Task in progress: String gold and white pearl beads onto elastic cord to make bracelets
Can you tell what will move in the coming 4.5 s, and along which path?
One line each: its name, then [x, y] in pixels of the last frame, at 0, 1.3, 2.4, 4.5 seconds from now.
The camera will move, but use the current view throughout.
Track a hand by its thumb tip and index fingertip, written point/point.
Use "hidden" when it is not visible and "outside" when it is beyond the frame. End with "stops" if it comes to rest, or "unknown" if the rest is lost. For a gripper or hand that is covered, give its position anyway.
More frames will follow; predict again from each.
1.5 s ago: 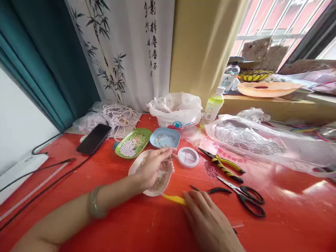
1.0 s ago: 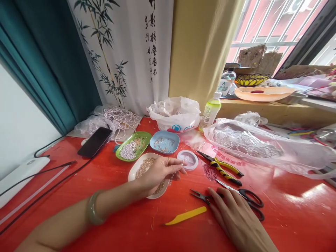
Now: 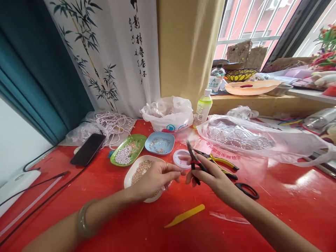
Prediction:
black-handled pliers: [195, 162] [196, 184] [196, 186] [196, 187]
left hand: [181, 173]/[186, 174] [176, 165]/[179, 164] [176, 167]/[179, 166] [176, 169]/[179, 167]
right hand: [193, 169]/[185, 163] [193, 191]/[191, 197] [193, 192]/[191, 195] [196, 194]/[192, 195]

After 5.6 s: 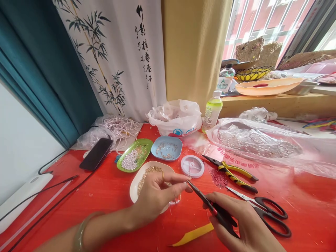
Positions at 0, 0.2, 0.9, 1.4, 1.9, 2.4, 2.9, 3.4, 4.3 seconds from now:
pearl bead bracelet strand: [176, 201] [176, 201] [176, 197] [182, 192] [185, 182] [177, 183] [175, 183] [177, 176] [189, 174]
black-handled pliers: [212, 207] [212, 208] [229, 203] [200, 183] stops
left hand: [186, 184]/[190, 180] [186, 186]/[190, 181] [185, 178]/[187, 164] [191, 173]/[192, 168] [191, 172]/[191, 169] [187, 173]/[187, 172] [184, 167]/[190, 166] [180, 167]/[189, 169] [191, 178]/[189, 176]
right hand: [212, 214]/[204, 216] [211, 215]/[205, 217] [231, 211]/[223, 194] [203, 184]/[195, 165] [200, 160]/[196, 163] [197, 173]/[190, 172] [200, 170]/[191, 170] [202, 168]/[193, 165] [196, 171]/[191, 173]

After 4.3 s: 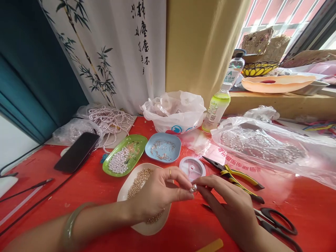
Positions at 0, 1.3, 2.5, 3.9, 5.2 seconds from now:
pearl bead bracelet strand: [193, 189] hidden [189, 190] [183, 203] [174, 191]
yellow and black pliers: [233, 175] [233, 175] [233, 175] [231, 175] [223, 192]
left hand: [196, 196]/[193, 192] [195, 199]/[194, 193] [195, 194]/[201, 183] [196, 190]/[193, 187] [189, 178]/[189, 170]
right hand: [202, 184]/[196, 187] [194, 197]/[188, 201] [204, 174]/[207, 189] [233, 187]/[233, 170] [234, 209]/[216, 187]

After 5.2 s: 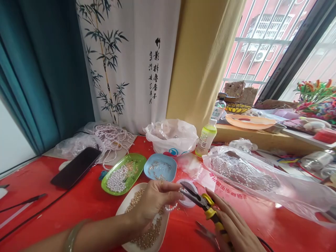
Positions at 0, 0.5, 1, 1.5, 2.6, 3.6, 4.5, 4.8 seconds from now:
pearl bead bracelet strand: [172, 207] [172, 212] [172, 217] [174, 222] [173, 225] [182, 219] [188, 208] [188, 209]
yellow and black pliers: [211, 211] [205, 211] [207, 219] [208, 220] [200, 211] [226, 202] [230, 202] [230, 202]
left hand: [185, 195]/[184, 189] [188, 207]/[193, 198] [186, 214]/[195, 206] [189, 215]/[196, 210] [185, 201]/[185, 202] [187, 206]/[189, 212] [188, 208]/[185, 206] [187, 212]/[185, 208]
right hand: [220, 228]/[205, 206] [214, 222]/[202, 205] [216, 225]/[205, 216] [218, 226]/[208, 219] [202, 217]/[195, 210] [221, 203]/[219, 196] [194, 208]/[190, 210] [193, 210]/[189, 213]

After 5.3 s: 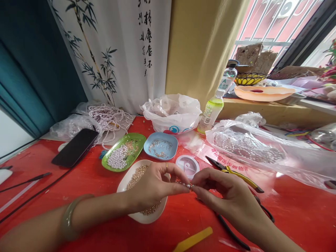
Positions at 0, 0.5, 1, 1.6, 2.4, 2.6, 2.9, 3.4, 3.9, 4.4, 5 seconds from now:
pearl bead bracelet strand: [188, 186] [188, 187] [188, 185] [176, 185] [150, 200] [135, 191] [149, 177] [146, 172] [147, 169] [150, 168] [141, 184]
left hand: [192, 190]/[188, 186] [191, 190]/[187, 186] [190, 187]/[186, 185] [189, 180]/[187, 178] [149, 192]/[158, 189] [126, 186]/[141, 189] [120, 180]/[128, 185] [110, 167]/[128, 165] [111, 173]/[126, 162] [118, 172]/[120, 175] [138, 191]/[138, 188]
right hand: [193, 187]/[192, 191] [191, 186]/[191, 190] [192, 187]/[191, 190] [191, 183]/[191, 182] [170, 202]/[169, 219] [171, 194]/[172, 207] [180, 178]/[190, 189] [181, 173]/[184, 183] [182, 170]/[189, 180] [184, 170]/[193, 179] [162, 192]/[157, 197]

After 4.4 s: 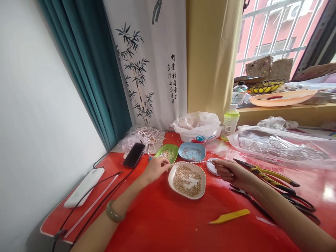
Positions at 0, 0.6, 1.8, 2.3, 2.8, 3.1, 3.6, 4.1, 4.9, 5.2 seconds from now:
pearl bead bracelet strand: [190, 162] [189, 166] [194, 196] [187, 198] [172, 200] [170, 200] [172, 201] [173, 202] stops
left hand: [170, 165]/[170, 168] [189, 168]/[188, 169] [226, 184]/[223, 183] [214, 183]/[215, 196] [194, 178]/[199, 185] [189, 176]/[193, 181] [186, 176]/[193, 178] [190, 178]/[193, 180] [192, 183]/[193, 191] [192, 183]/[192, 192]
right hand: [214, 161]/[223, 169] [203, 169]/[199, 175] [217, 179]/[212, 182] [212, 176]/[209, 183] [209, 215]/[215, 215] [206, 219]/[212, 214] [194, 188]/[199, 190] [201, 183]/[201, 184] [207, 194]/[202, 195] [209, 196]/[209, 199]

